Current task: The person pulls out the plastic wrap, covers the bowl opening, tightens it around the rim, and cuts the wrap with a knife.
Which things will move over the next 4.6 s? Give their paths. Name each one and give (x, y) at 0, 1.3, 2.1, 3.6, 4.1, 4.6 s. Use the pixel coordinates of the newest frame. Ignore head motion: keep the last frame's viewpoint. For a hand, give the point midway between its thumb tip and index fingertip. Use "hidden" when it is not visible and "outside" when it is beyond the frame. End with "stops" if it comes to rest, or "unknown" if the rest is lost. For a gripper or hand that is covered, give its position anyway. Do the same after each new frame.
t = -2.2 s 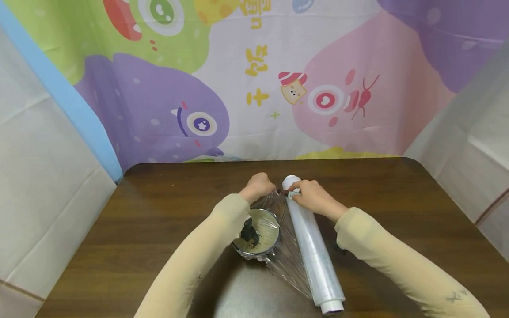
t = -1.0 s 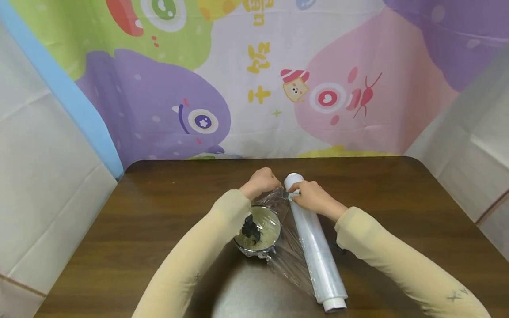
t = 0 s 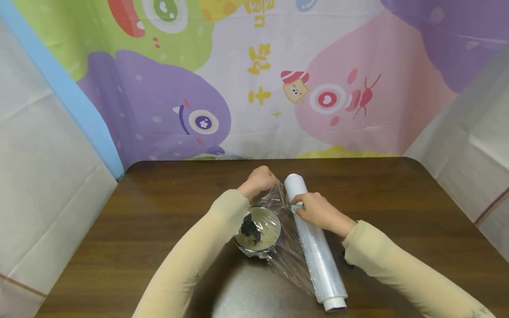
folding knife with mint green handle: (296, 208) (302, 232) (309, 254) (322, 302) (325, 303) (327, 314)
left hand: (269, 182) (265, 182) (263, 184) (258, 185) (253, 188) (249, 194)
right hand: (290, 203) (296, 226) (303, 248) (315, 297) (319, 298) (321, 307)

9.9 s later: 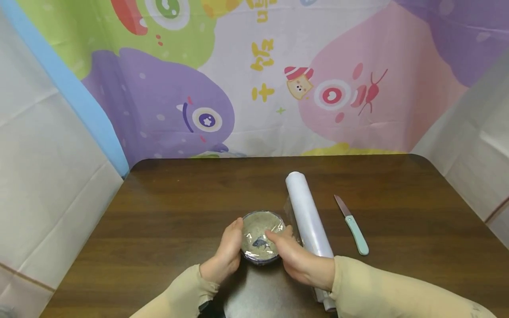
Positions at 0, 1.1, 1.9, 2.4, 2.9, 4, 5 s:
folding knife with mint green handle: (352, 223) (352, 223) (352, 223) (352, 223) (350, 223) (332, 209) (322, 207)
left hand: (240, 215) (247, 199) (281, 194) (300, 193) (312, 194) (320, 197) (309, 197)
right hand: (277, 224) (295, 199) (335, 201) (348, 208) (343, 213) (325, 208) (322, 209)

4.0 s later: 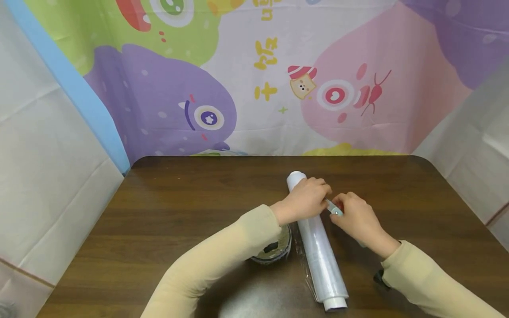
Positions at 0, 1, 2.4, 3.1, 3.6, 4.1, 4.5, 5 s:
folding knife with mint green handle: (335, 209) (325, 207) (322, 197) (323, 197) (322, 196) (320, 197) (325, 197) (330, 197)
left hand: (321, 197) (311, 197) (302, 182) (303, 186) (304, 187) (307, 191) (312, 197) (308, 207)
right hand: (326, 208) (324, 209) (316, 189) (316, 184) (315, 183) (315, 184) (318, 185) (319, 186)

